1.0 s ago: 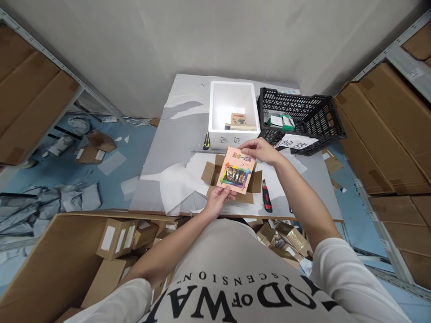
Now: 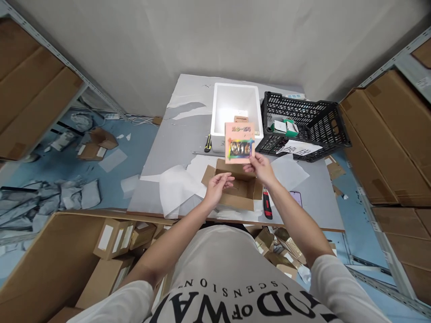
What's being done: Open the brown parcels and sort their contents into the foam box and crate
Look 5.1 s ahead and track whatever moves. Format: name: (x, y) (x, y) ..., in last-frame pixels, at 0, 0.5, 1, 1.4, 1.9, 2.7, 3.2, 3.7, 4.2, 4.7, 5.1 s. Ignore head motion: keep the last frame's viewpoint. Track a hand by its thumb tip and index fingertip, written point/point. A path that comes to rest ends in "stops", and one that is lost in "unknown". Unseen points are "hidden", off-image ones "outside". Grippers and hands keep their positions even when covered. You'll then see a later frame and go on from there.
pink illustrated packet: (240, 143) (244, 128) (239, 121) stops
red and black utility knife: (267, 205) (267, 205) (267, 205) (267, 205) (267, 205) (267, 205) (267, 205) (267, 196) (232, 185) (229, 185) (240, 187)
left hand: (227, 176)/(230, 176) (203, 193)/(201, 191) (201, 199)/(200, 196) (208, 205)/(208, 192) (214, 198)/(210, 187) (217, 184)/(210, 173) (225, 193)/(221, 182) (229, 206)/(236, 197) stops
right hand: (247, 154)/(245, 156) (254, 126)/(252, 126) (255, 129)/(254, 127) (264, 199)/(264, 189) (245, 208)/(249, 194) (246, 187)/(251, 179) (251, 192)/(250, 191) (265, 203)/(270, 196) (234, 194)/(224, 183) (232, 193)/(222, 185) (243, 193)/(233, 189)

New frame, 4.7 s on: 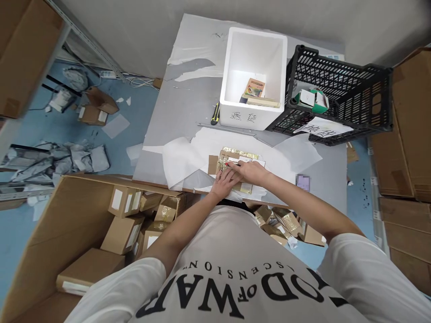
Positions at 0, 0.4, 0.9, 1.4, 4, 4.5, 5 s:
brown taped cardboard box: (236, 170) (236, 170) (238, 169) (238, 167) (323, 290) hidden hidden
red and black utility knife: (237, 165) (248, 168) (297, 186) (281, 178) (276, 180) stops
left hand: (231, 185)/(241, 177) (232, 184)/(241, 178) (233, 183)/(241, 176) (234, 185)/(241, 175) (325, 249)/(319, 244) (208, 180)/(206, 161) (89, 278)/(86, 260)
right hand: (240, 174)/(229, 164) (250, 174)/(240, 169) (307, 191)/(287, 182) (279, 189)/(279, 176) (353, 316)/(353, 306) (251, 168)/(252, 154) (143, 197)/(139, 176)

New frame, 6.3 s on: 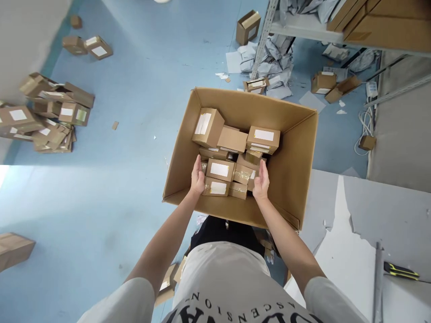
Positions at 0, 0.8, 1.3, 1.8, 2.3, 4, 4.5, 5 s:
brown parcel with white labels: (220, 170) (220, 169) (224, 165) (244, 190) (257, 217) outside (333, 316) (336, 317)
right hand: (257, 178)/(264, 161) (228, 176)/(234, 166) (234, 170)/(242, 160) (286, 202)/(284, 182) (297, 241)/(300, 219) unknown

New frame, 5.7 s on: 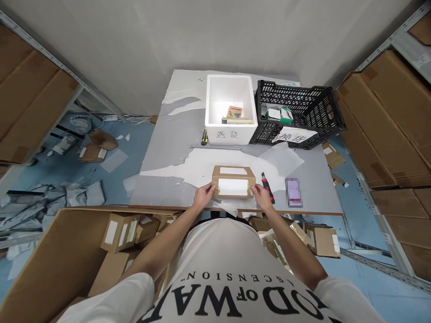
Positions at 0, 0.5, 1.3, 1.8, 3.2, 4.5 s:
right hand: (252, 187)/(250, 186) (250, 183)/(249, 188) (255, 183)/(250, 186) (247, 195)/(249, 185) (250, 185)/(248, 183) (252, 181)/(251, 180)

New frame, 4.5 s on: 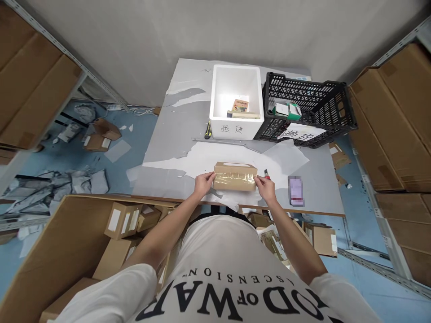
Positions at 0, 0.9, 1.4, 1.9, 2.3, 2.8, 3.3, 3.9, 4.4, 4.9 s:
left hand: (215, 175)/(215, 173) (213, 175)/(212, 172) (216, 185)/(216, 178) (215, 174)/(214, 170) (217, 175)/(215, 174) (217, 176)/(216, 175) (216, 191)/(214, 185) (217, 172)/(216, 172) (220, 177)/(217, 173) (219, 175)/(213, 171)
right hand: (255, 178)/(254, 177) (257, 178)/(253, 178) (248, 189)/(248, 181) (253, 179)/(250, 178) (251, 178)/(249, 183) (250, 179)/(249, 182) (248, 195)/(250, 183) (254, 177)/(252, 181) (251, 175)/(249, 179) (264, 185)/(271, 180)

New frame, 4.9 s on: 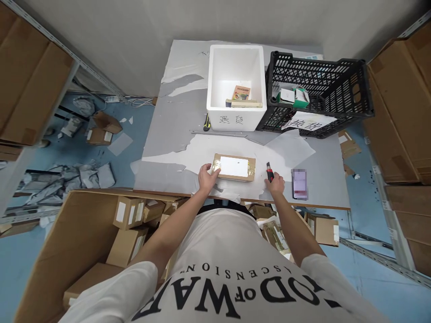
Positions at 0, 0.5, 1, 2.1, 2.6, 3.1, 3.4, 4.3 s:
red and black utility knife: (271, 175) (268, 161) (228, 166) (244, 168) (269, 175) (281, 175) (272, 173) (271, 179)
left hand: (219, 170)/(212, 165) (228, 185)/(228, 173) (228, 188)/(227, 174) (226, 188)/(228, 174) (227, 189)/(230, 175) (227, 189)/(229, 175) (226, 187)/(229, 175) (219, 177)/(219, 171)
right hand: (266, 179)/(274, 173) (267, 170)/(268, 158) (235, 171)/(224, 164) (257, 171)/(241, 166) (285, 180)/(266, 174) (286, 187)/(284, 173) (271, 184)/(272, 173) (250, 185)/(252, 174)

